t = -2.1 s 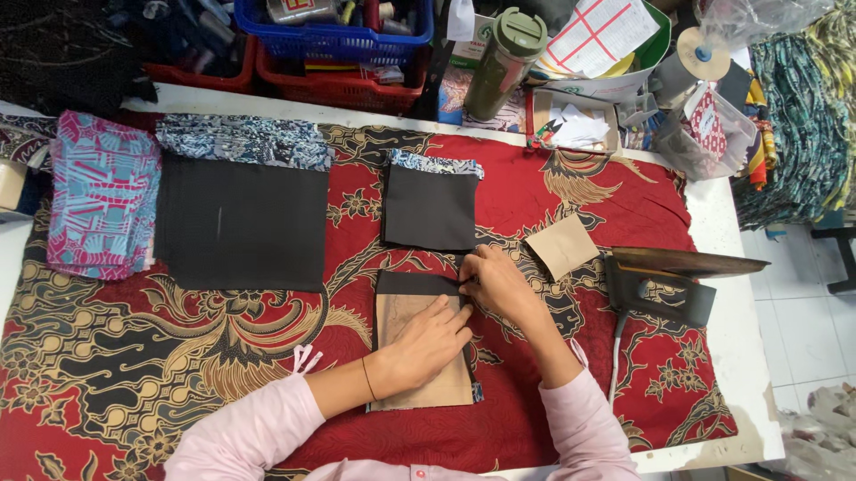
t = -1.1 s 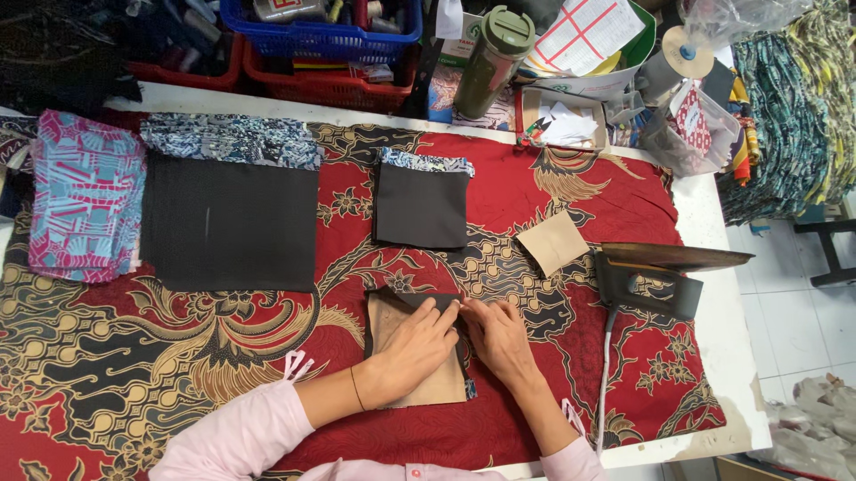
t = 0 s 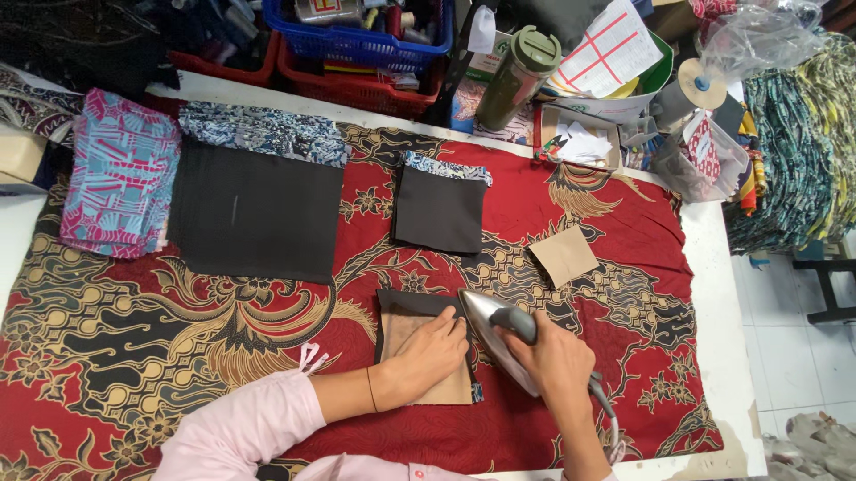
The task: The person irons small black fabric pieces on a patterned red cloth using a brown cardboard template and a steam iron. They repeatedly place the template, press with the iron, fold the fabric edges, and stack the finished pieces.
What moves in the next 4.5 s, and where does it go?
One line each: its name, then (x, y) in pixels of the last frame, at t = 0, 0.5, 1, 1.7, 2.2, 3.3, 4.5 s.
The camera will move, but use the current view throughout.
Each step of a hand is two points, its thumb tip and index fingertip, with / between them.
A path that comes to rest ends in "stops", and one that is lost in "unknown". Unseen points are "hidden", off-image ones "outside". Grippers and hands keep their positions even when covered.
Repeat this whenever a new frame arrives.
steam iron: (515, 342) (496, 328) (507, 332) (507, 332) (507, 332) (507, 332) (439, 299)
small black fabric piece with patterned trim: (420, 305) (415, 301) (396, 296) (389, 289) (384, 290) (399, 302) (379, 326)
left hand: (443, 359)/(457, 335) (399, 346)/(404, 335) (378, 322)/(375, 302) (377, 322)/(380, 302) (378, 322)/(383, 301) (379, 326)/(376, 304) (381, 329)/(371, 301)
right hand: (500, 329)/(535, 330) (484, 317)/(519, 287) (401, 325)/(398, 299) (401, 274)/(403, 267) (390, 281)/(395, 275) (397, 335)/(382, 309) (402, 309)/(434, 291)

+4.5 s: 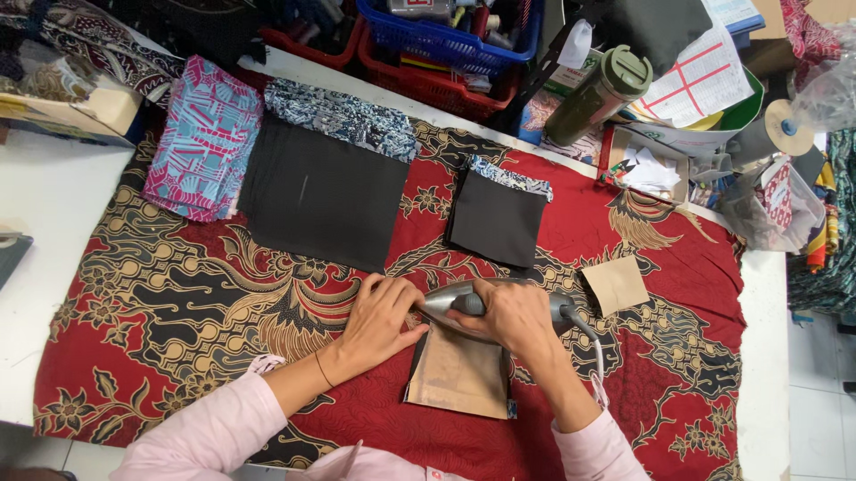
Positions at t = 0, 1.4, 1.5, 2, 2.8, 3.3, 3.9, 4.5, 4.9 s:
steam iron: (488, 310) (729, 348) stops
large brown cardboard template: (459, 370) (459, 370) (459, 370) (459, 370) (459, 370) (459, 370) (459, 369) (620, 304) (608, 295)
small tan cardboard square: (615, 285) (615, 285) (616, 285) (503, 317) (458, 313) (481, 353) (674, 391) stops
small black fabric piece with patterned trim: (435, 331) (493, 328) (493, 328) (493, 328) (493, 328) (493, 328) (477, 323) (466, 361) (462, 360)
left hand: (424, 330)/(419, 301) (421, 344)/(427, 318) (421, 347)/(427, 317) (417, 355)/(423, 318) (418, 354)/(420, 308) (418, 352)/(422, 300) (416, 339)/(431, 318) (400, 372)/(397, 361) (396, 409)/(408, 401)
right hand: (449, 314)/(482, 301) (607, 342)/(643, 329) (579, 308)/(632, 286) (508, 354)/(487, 308) (463, 344)/(443, 298) (484, 357)/(479, 327) (488, 425)/(480, 403) (609, 387)/(620, 371) (508, 418)/(506, 399)

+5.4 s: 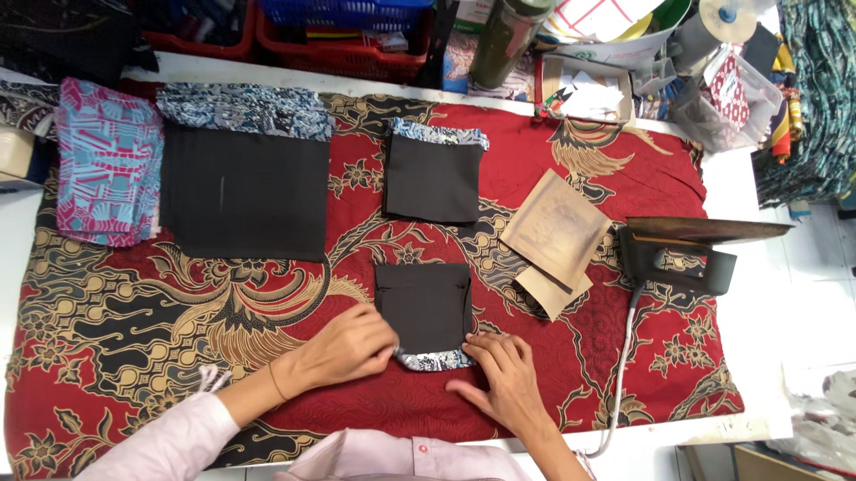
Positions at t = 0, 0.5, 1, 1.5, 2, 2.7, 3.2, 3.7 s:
steam iron: (683, 250) (683, 250) (683, 250) (683, 250) (683, 250) (683, 250) (678, 249) (521, 305)
small black fabric piece with patterned trim: (425, 314) (444, 207) (433, 168) stops
black fabric piece with chalk mark: (246, 184) (246, 184) (246, 184) (246, 184) (246, 184) (246, 182) (375, 313) (401, 309)
left hand: (388, 352)/(389, 344) (404, 159)/(404, 162) (400, 119)/(397, 123) (397, 125)/(388, 112) (440, 174)/(427, 125) (286, 113)/(285, 107) (423, 268)/(415, 255) (386, 247)/(375, 242)
right hand: (455, 379)/(468, 346) (500, 179)/(498, 182) (476, 135)/(481, 136) (478, 140)/(491, 137) (443, 160)/(459, 122) (611, 299)/(632, 290) (669, 263)/(695, 263) (531, 311)/(558, 306)

